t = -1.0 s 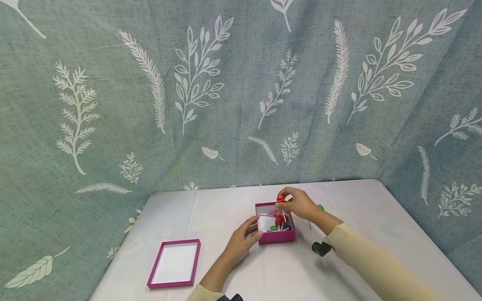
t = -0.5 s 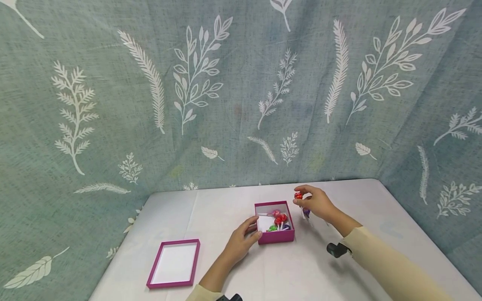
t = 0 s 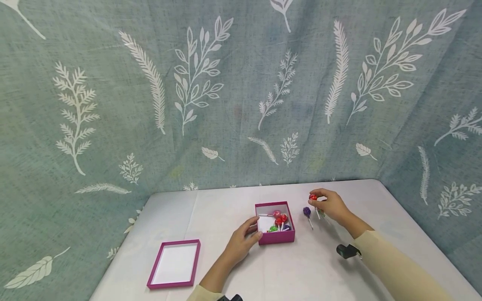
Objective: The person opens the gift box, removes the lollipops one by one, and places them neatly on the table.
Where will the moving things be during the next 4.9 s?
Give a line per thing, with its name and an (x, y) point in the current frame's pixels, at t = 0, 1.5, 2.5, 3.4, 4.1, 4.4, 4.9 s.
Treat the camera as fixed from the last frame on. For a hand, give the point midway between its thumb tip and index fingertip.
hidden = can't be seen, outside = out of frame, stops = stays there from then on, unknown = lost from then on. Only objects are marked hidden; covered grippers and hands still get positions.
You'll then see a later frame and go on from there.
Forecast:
red lollipop: (313, 198) (332, 207) (329, 208) stops
right hand: (298, 196) (321, 207) (321, 204) (310, 207) (305, 208) (305, 208) (298, 201)

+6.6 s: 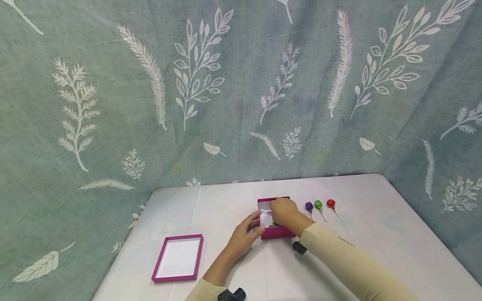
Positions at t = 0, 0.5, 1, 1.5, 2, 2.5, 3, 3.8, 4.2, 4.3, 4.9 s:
pink lollipop: hidden hidden (276, 204) (281, 201) (283, 197) (290, 193) (304, 194) (327, 194) (335, 196) (336, 196) (342, 207)
right hand: (265, 213) (264, 212) (266, 204) (267, 200) (270, 197) (279, 189) (292, 191) (313, 191) (321, 193) (323, 194) (330, 201)

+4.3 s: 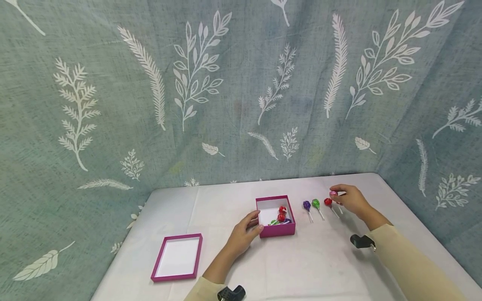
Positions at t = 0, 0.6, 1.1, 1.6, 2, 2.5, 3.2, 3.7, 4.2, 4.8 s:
pink lollipop: (333, 195) (339, 206) (341, 205) (340, 201) stops
right hand: (320, 193) (327, 200) (330, 202) (330, 201) (330, 202) (329, 201) (331, 199) (320, 195) (300, 197) (273, 195)

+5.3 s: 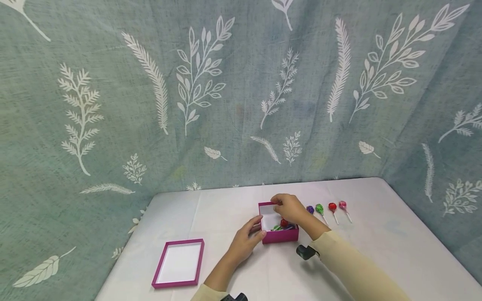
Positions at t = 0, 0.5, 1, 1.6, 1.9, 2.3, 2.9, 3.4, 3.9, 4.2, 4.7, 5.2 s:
red lollipop: hidden hidden hidden (270, 217) (268, 217) (269, 215) (271, 211) (274, 204) (286, 201) (296, 201) (311, 204) (325, 205)
right hand: (263, 204) (259, 210) (263, 214) (260, 219) (258, 219) (257, 216) (260, 212) (262, 204) (274, 201) (284, 201) (299, 203) (314, 203)

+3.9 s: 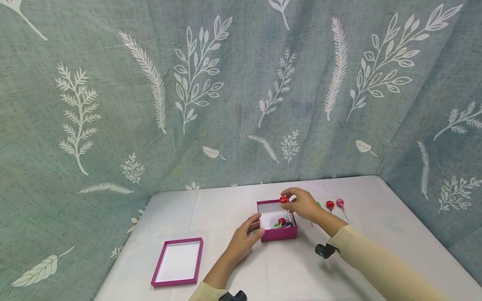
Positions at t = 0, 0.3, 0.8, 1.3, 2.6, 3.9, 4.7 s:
red lollipop: (284, 200) (294, 200) (309, 202) (322, 203) (350, 202) stops
right hand: (272, 200) (282, 200) (297, 201) (311, 202) (340, 200) stops

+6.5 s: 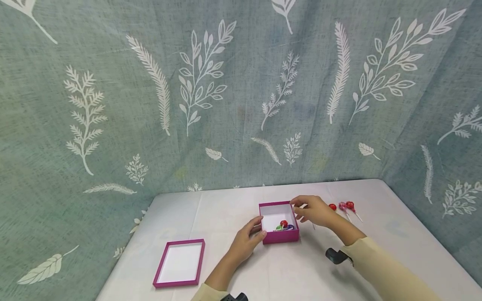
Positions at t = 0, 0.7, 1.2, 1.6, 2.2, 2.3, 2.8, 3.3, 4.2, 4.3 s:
red lollipop: (284, 223) hidden hidden hidden hidden hidden hidden (275, 212) (271, 226) (272, 226)
green lollipop: (279, 227) hidden hidden hidden (272, 215) (271, 215) (272, 217) (273, 221) hidden hidden
right hand: (282, 207) (261, 225) (256, 224) (256, 218) (266, 213) (266, 215) (265, 214) (265, 212) (264, 219) (263, 221)

